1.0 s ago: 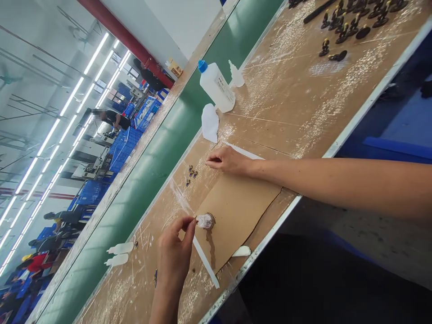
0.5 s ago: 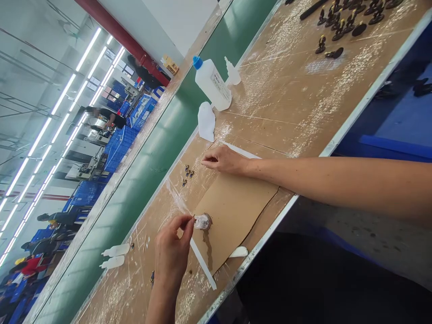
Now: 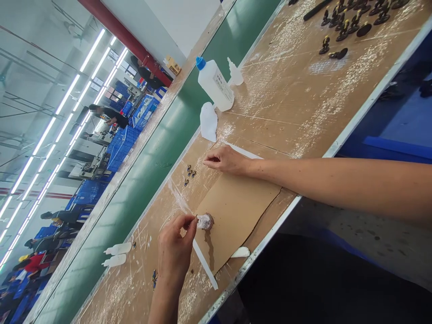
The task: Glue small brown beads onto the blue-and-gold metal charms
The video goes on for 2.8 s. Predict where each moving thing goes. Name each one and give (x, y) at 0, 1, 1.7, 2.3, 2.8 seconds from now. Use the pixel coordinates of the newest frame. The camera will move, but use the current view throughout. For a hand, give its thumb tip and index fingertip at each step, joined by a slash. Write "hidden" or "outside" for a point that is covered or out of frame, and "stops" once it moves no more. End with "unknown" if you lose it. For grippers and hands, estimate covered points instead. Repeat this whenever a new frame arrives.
small metal charm: (197, 217) (187, 278) (189, 274) (190, 273) (191, 271)
left hand: (196, 220)/(197, 223) (186, 280)/(185, 281) (189, 274)/(186, 277) (190, 272)/(188, 277) (191, 270)/(191, 275)
right hand: (202, 165)/(204, 161) (205, 169)/(207, 172) stops

